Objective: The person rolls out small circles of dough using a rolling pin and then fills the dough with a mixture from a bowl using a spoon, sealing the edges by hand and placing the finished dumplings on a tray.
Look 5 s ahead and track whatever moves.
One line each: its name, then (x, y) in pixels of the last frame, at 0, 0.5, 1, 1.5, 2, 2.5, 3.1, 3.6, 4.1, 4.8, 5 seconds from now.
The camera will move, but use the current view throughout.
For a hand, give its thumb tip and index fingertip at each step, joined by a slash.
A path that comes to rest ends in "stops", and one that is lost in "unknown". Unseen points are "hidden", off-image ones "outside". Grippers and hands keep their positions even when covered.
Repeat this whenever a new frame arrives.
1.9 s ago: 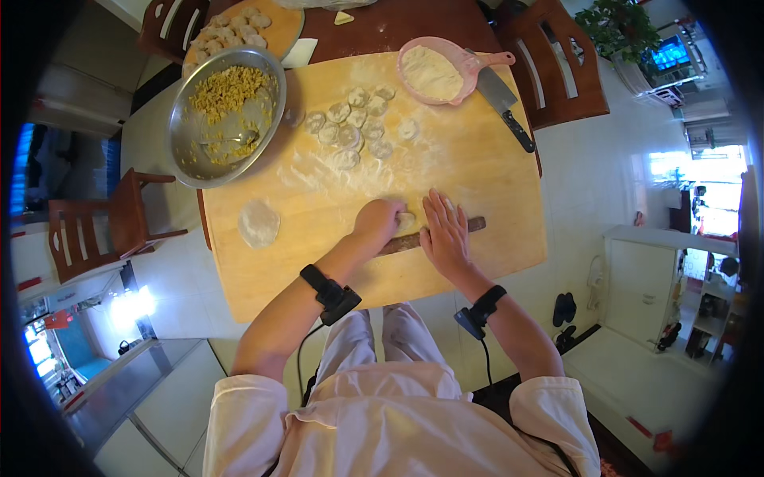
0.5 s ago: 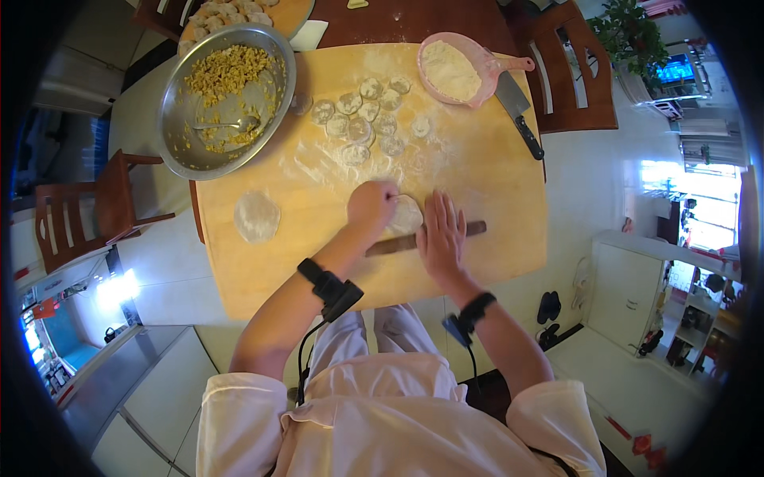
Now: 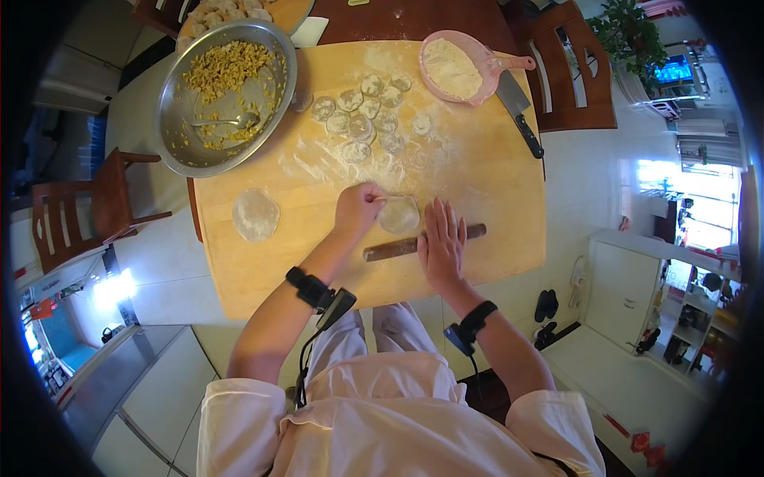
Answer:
dark wooden rolling pin: (425, 242) (424, 246) (423, 239) (420, 228) (420, 215) (418, 207) (417, 219) (418, 228) (416, 238) (412, 240) (410, 200)
round dough wrapper: (399, 213) (393, 207) (392, 212) (391, 209) (392, 204) (389, 199) (392, 199) (391, 203) (389, 207) (373, 215) (384, 202)
left hand: (383, 203)/(383, 199) (383, 209)/(380, 205) (380, 218)/(380, 208) (378, 212)/(375, 202) (381, 206)/(380, 200) (385, 200)/(382, 189) (382, 190)/(378, 185) (378, 190)/(378, 185) (375, 189)/(373, 187) (357, 215)/(358, 207) (377, 198)/(371, 190)
right hand: (422, 232)/(432, 201) (422, 237)/(429, 207) (418, 225)/(426, 194) (412, 207)/(420, 177) (410, 185)/(419, 155) (406, 176)/(416, 146) (405, 193)/(417, 162) (407, 209)/(417, 179) (409, 230)/(417, 197) (403, 237)/(412, 203) (392, 161)/(403, 130)

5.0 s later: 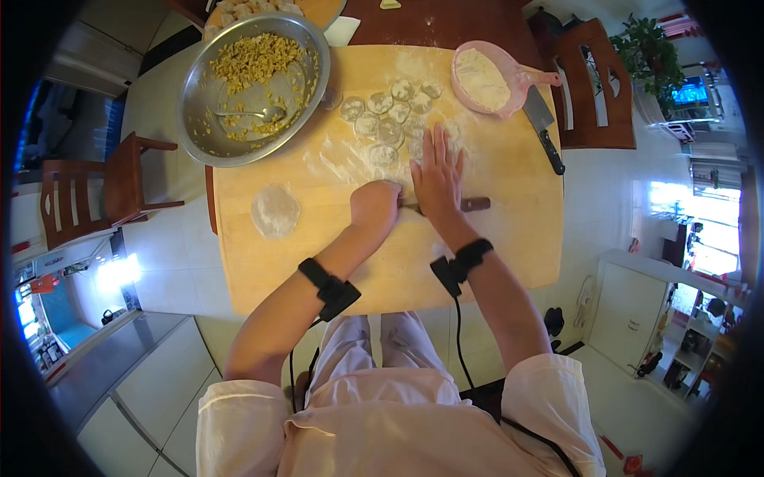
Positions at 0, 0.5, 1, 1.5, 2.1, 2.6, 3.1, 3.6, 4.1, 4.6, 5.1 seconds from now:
dark wooden rolling pin: (432, 207) (430, 211) (427, 214) (423, 222) (418, 250) (490, 209) (494, 171) (499, 187) (502, 213) (464, 227) (458, 233)
round dough wrapper: (407, 207) (404, 210) (396, 219) (387, 220) (348, 225) (284, 213) stops
round dough wrapper: (421, 149) (421, 149) (421, 149) (421, 149) (421, 149) (412, 151) (417, 167) (432, 158) (435, 161) (413, 156) (445, 219)
left hand: (399, 203)/(394, 195) (393, 208)/(387, 196) (387, 210)/(384, 198) (379, 206)/(376, 202) (343, 219)/(338, 210) (423, 168)/(423, 153) (422, 191)/(430, 173) (450, 186)/(449, 154) (451, 170)/(448, 146) (421, 167)/(423, 156) (442, 221)/(442, 219)
right hand: (417, 167)/(430, 137) (412, 185)/(425, 153) (411, 181)/(422, 148) (408, 196)/(419, 163) (414, 262)/(411, 235) (493, 224)/(500, 210) (497, 184)/(504, 169) (503, 205)/(509, 189) (504, 231)/(511, 217) (464, 242)/(465, 229) (452, 215)/(460, 188)

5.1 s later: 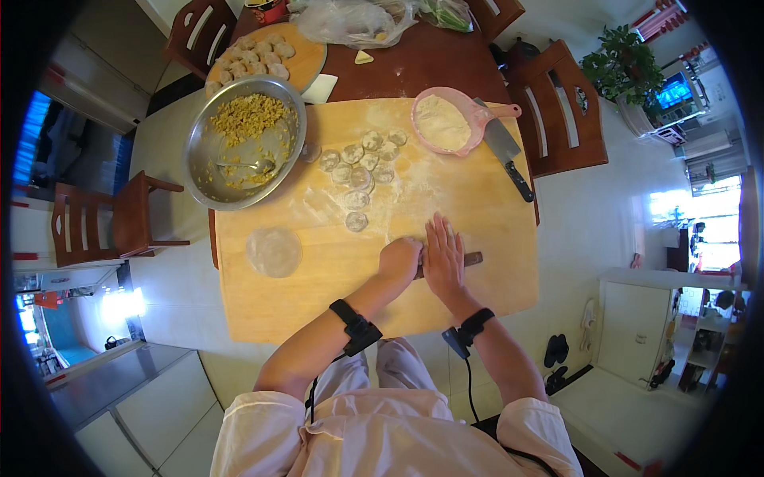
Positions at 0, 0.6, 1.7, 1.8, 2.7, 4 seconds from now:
dark wooden rolling pin: (432, 266) (430, 262) (430, 290) (430, 273) (425, 275) (421, 284)
round dough wrapper: (419, 254) (428, 250) (417, 266) (417, 262) (403, 261) (395, 263)
left hand: (417, 256)/(417, 254) (424, 250)/(420, 252) (409, 255)/(407, 254) (410, 259)/(410, 255) (390, 264)/(389, 259) (382, 247)/(382, 243)
right hand: (426, 250)/(431, 225) (433, 243)/(439, 217) (430, 285)/(438, 259) (426, 257)/(433, 231) (423, 262)/(430, 234) (418, 273)/(424, 246)

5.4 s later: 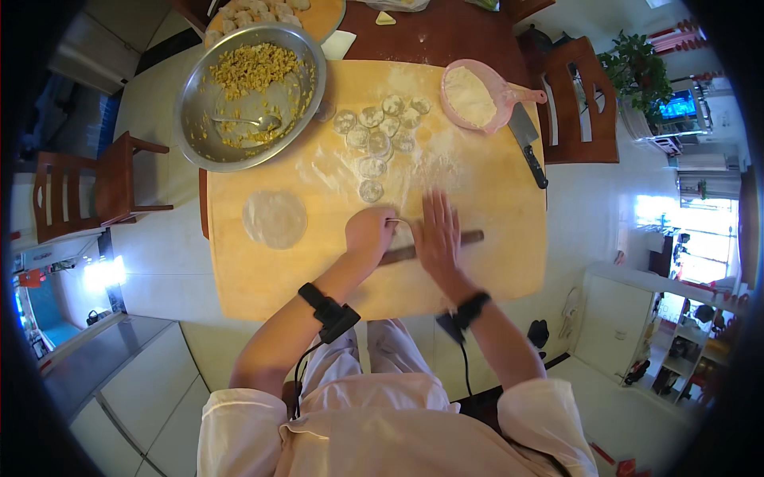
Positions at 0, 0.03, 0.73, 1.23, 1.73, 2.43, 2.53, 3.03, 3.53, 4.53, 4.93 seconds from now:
dark wooden rolling pin: (427, 248) (428, 257) (425, 259) (424, 256) (422, 257) (445, 239) (454, 238) (463, 222) (451, 219) (428, 242) (426, 251)
round dough wrapper: (400, 237) (398, 241) (390, 239) (384, 240) (379, 245) (282, 231) stops
round dough wrapper: (371, 191) (371, 191) (371, 191) (371, 191) (371, 191) (370, 190) (369, 191) (365, 221) (366, 221) (406, 225) (405, 223)
left hand: (389, 223)/(390, 216) (387, 223)/(387, 217) (379, 238)/(380, 227) (375, 236)/(373, 222) (377, 242)/(370, 234) (372, 201)/(364, 181) (376, 206)/(373, 186) (401, 222)/(380, 188) (355, 227)/(355, 206) (400, 214)/(395, 212) (398, 212)/(394, 208)
right hand: (416, 224)/(428, 195) (418, 238)/(429, 209) (419, 247)/(427, 218) (416, 245)/(423, 215) (414, 247)/(422, 216) (455, 254)/(457, 237) (464, 251)/(467, 235) (473, 236)/(477, 220) (459, 230)/(458, 213) (425, 225)/(431, 196) (424, 237)/(429, 208)

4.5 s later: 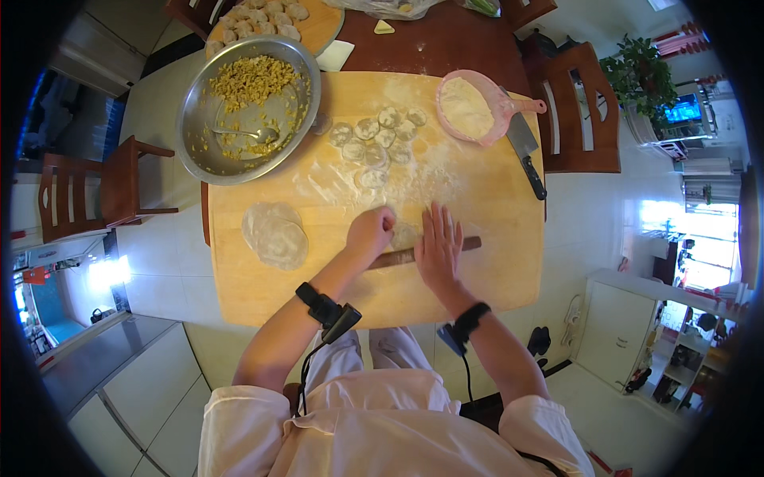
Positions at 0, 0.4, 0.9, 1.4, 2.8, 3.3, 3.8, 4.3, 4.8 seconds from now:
dark wooden rolling pin: (424, 253) (421, 262) (420, 262) (421, 266) (420, 235) (420, 239) (418, 232) stops
round dough wrapper: (402, 236) (402, 235) (399, 237) (395, 235) (395, 222) stops
left hand: (396, 225)/(392, 223) (394, 223)/(391, 219) (390, 225)/(388, 222) (384, 223)/(383, 220) (383, 215)/(382, 209) stops
right hand: (421, 237)/(427, 208) (419, 248)/(425, 219) (417, 246)/(426, 217) (419, 251)/(424, 223) (407, 205)/(420, 177) (408, 210)/(420, 183) (405, 203)/(418, 175) (404, 198)/(415, 169) (404, 206)/(416, 179)

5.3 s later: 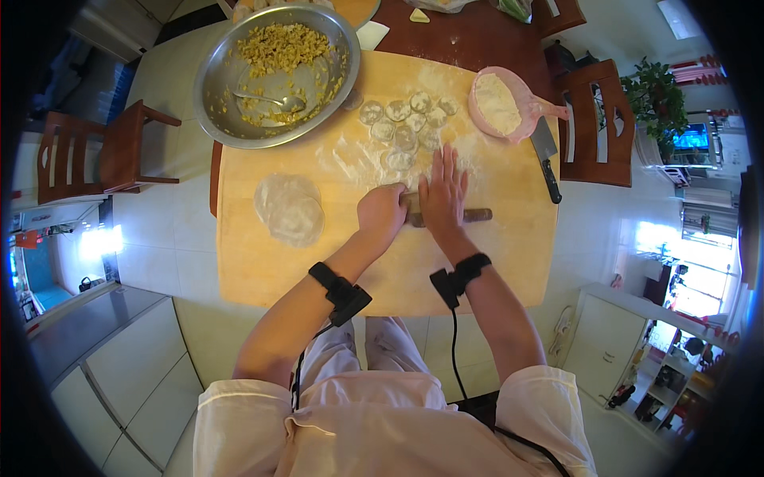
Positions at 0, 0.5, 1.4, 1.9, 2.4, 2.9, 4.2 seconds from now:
dark wooden rolling pin: (434, 217) (435, 211) (434, 254) (488, 203) (467, 218) (484, 180) (473, 201)
round dough wrapper: (411, 206) (409, 204) (286, 202) stops
small dough disc: (352, 100) (352, 100) (352, 100) (349, 102) (351, 181) (350, 148) hidden
left hand: (400, 206)/(397, 196) (397, 209)/(397, 202) (306, 192)/(304, 164) (350, 131)/(352, 104) (352, 193)/(346, 167) (394, 174)/(393, 151) (367, 144)/(371, 133)
right hand: (425, 188)/(439, 160) (421, 179)/(436, 152) (438, 264)/(438, 245) (488, 216)/(493, 198) (470, 226)/(471, 208) (480, 189)/(486, 172) (471, 212)/(475, 194)

